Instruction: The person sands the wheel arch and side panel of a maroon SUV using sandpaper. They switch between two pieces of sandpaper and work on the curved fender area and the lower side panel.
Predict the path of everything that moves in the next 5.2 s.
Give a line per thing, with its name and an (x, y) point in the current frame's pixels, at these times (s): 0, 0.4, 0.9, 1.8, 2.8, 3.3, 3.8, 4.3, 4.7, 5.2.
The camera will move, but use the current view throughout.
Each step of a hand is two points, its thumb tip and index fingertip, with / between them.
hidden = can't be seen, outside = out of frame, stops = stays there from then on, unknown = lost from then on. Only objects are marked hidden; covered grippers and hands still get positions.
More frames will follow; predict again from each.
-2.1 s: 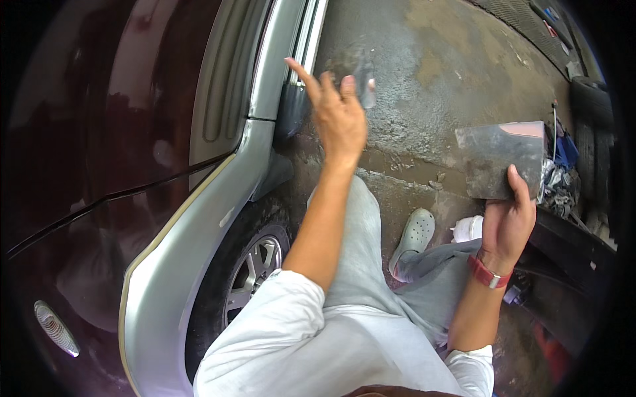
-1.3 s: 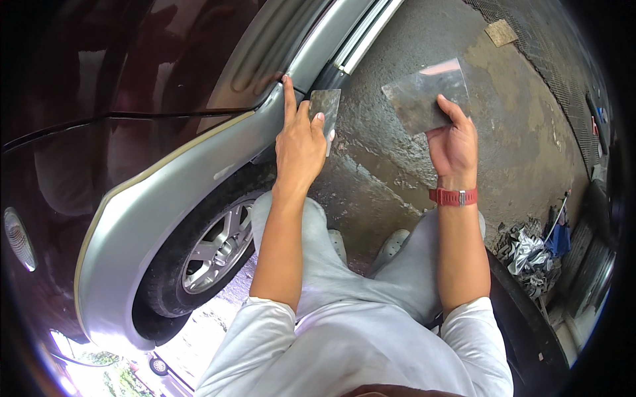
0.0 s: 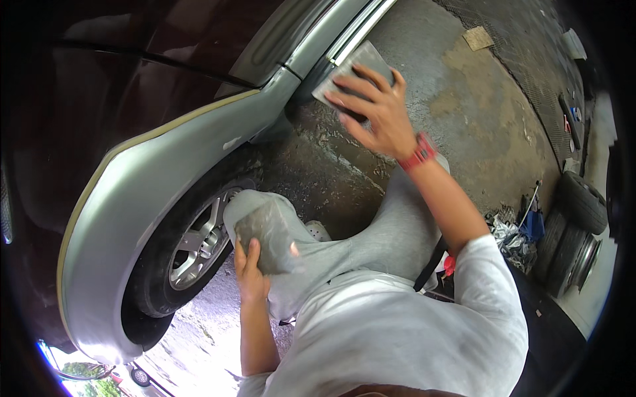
metal putty spreader: (268, 238) (254, 245) (255, 242) (255, 243) (255, 243) (255, 241) (254, 243) (255, 240) (255, 240) (272, 228)
metal putty spreader with dark back: (354, 81) (326, 56) (323, 52) (324, 51) (323, 56) (325, 47) (324, 55) (338, 65) (330, 63) (393, 104)
left hand: (249, 237)/(242, 226) (237, 248)/(233, 236) (238, 245)/(235, 229) (237, 246)/(235, 231) (238, 245)/(234, 232) (239, 245)/(234, 229) (237, 247)/(235, 231) (238, 243)/(234, 229) (238, 244)/(234, 228) (253, 229)/(248, 216)
right hand: (346, 114)/(329, 98) (318, 81)/(301, 68) (320, 77)/(300, 63) (322, 78)/(304, 65) (320, 82)/(302, 71) (322, 74)/(305, 61) (321, 83)/(303, 70) (322, 86)/(312, 68) (311, 82)/(301, 66) (408, 99)/(392, 87)

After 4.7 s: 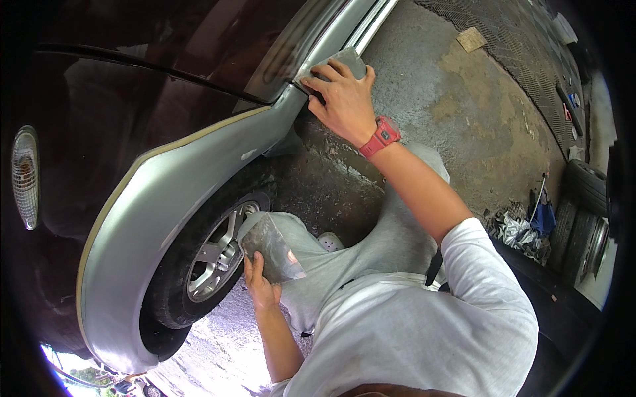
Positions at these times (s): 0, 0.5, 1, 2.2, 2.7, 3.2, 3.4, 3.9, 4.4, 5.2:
metal putty spreader: (271, 249) (287, 237) (316, 244) outside outside hidden hidden outside outside outside
metal putty spreader with dark back: (335, 76) (396, 111) (418, 218) (528, 54) (574, 136) hidden hidden hidden hidden hidden
left hand: (255, 252)/(251, 238) (269, 238)/(264, 227) (306, 227)/(307, 216) outside unknown
right hand: (318, 95)/(309, 81) (408, 105)/(394, 96) (433, 210)/(416, 189) (539, 72)/(522, 43) (576, 138)/(576, 138) unknown

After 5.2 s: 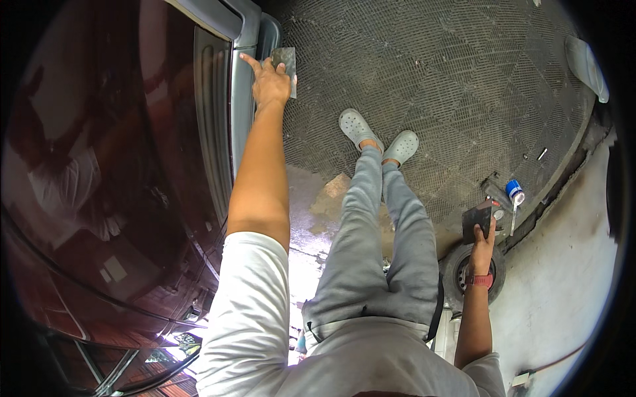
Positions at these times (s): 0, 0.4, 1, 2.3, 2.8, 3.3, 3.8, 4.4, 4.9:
metal putty spreader: (284, 70) (275, 102) (280, 77) (277, 70) (286, 97) outside outside outside (332, 31)
metal putty spreader with dark back: (477, 222) (447, 209) (442, 202) (442, 197) (444, 175) hidden hidden outside hidden
left hand: (280, 66)/(267, 61) (273, 106)/(264, 105) (274, 80)/(263, 81) (276, 78)/(268, 75) (278, 96)/(269, 89) outside outside outside (324, 33)/(318, 28)
right hand: (476, 227)/(487, 213) (447, 214)/(455, 198) (442, 207)/(451, 191) (444, 202)/(453, 186) (487, 184)/(452, 154) outside unknown

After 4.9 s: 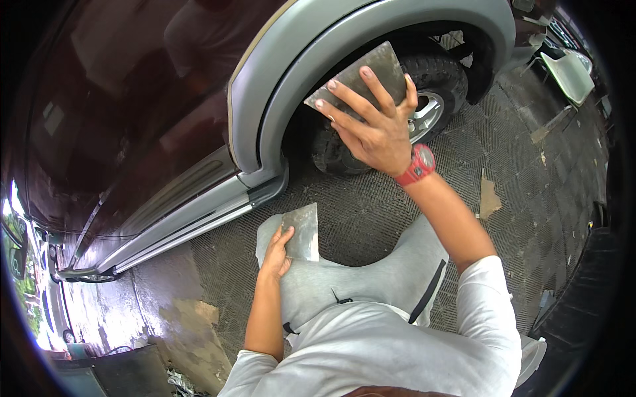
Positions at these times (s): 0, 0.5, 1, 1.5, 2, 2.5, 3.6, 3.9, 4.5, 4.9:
metal putty spreader: (301, 232) (299, 233) (300, 231) (304, 230) (303, 230) (281, 209) (317, 221) (322, 220) stops
metal putty spreader with dark back: (360, 87) (354, 66) (356, 69) (348, 68) (352, 69) (345, 127) (324, 111) (317, 98) (324, 96) (319, 94)
left hand: (293, 229)/(297, 220) (288, 230)/(292, 220) (291, 227)/(294, 218) (294, 226)/(298, 217) (294, 226)/(298, 218) (265, 216)/(264, 202) (306, 216)/(311, 208) (313, 216)/(318, 209) stops
right hand: (340, 123)/(323, 109) (340, 101)/(316, 91) (340, 103)/(316, 95) (337, 100)/(314, 93) (336, 104)/(311, 90) (339, 157)/(326, 129) (316, 148)/(287, 135) (313, 133)/(281, 122) (321, 132)/(288, 123) (318, 129)/(284, 121)

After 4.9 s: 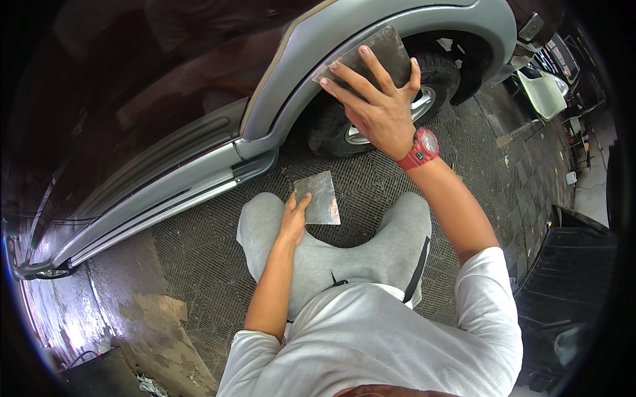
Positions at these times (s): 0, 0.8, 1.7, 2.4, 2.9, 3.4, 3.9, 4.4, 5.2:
metal putty spreader: (317, 198) (320, 197) (319, 199) (302, 190) (313, 187) (314, 161) (285, 152) (260, 215) (260, 221)
metal putty spreader with dark back: (364, 67) (364, 69) (348, 112) (342, 211) (355, 206) (376, 176) (374, 174) (442, 71) (426, 38)
left hand: (309, 193)/(311, 186) (312, 192)/(314, 185) (311, 194)/(311, 186) (292, 191)/(292, 182) (307, 190)/(301, 182) (300, 158)/(297, 147) (272, 155)/(262, 141) (252, 215)/(252, 207) (250, 222)/(249, 212)
right hand: (349, 102)/(324, 86) (349, 101)/(326, 87) (352, 112)/(355, 93) (351, 219)/(333, 193) (369, 223)/(339, 210) (379, 192)/(363, 173) (376, 192)/(359, 177) (424, 92)/(433, 63) (395, 58)/(400, 39)

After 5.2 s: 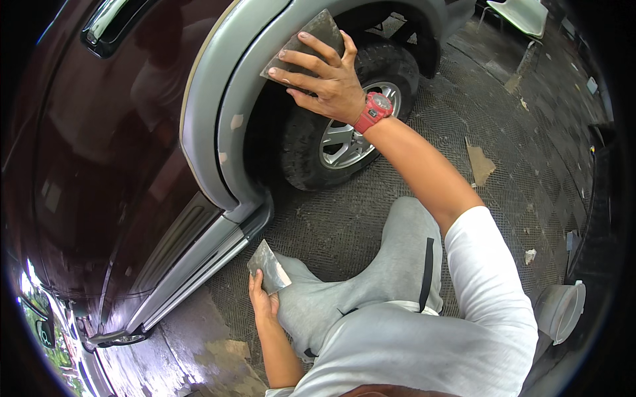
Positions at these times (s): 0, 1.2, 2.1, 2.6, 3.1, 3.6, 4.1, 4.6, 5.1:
metal putty spreader: (268, 267) (270, 261) (299, 191) (310, 180) (328, 194) (306, 194) (307, 206) (345, 199) (334, 209)
metal putty spreader with dark back: (305, 56) (356, 28) (368, 197) (390, 171) (416, 124) (410, 14) (413, 10) (417, 24) (409, 11)
left hand: (258, 270)/(258, 262) (257, 265)/(258, 256) (286, 195)/(287, 183) (294, 180)/(297, 168) (316, 191)/(312, 184) (294, 193)/(284, 188) (294, 209)/(284, 203) (337, 195)/(333, 192) (325, 206)/(323, 199)
right hand: (293, 94)/(273, 81) (343, 56)/(330, 31) (361, 231)/(343, 211) (398, 178)/(390, 158) (449, 121)/(421, 106) (395, 30)/(392, 8) (395, 26)/(392, 4) (405, 34)/(405, 12) (392, 26)/(390, 4)

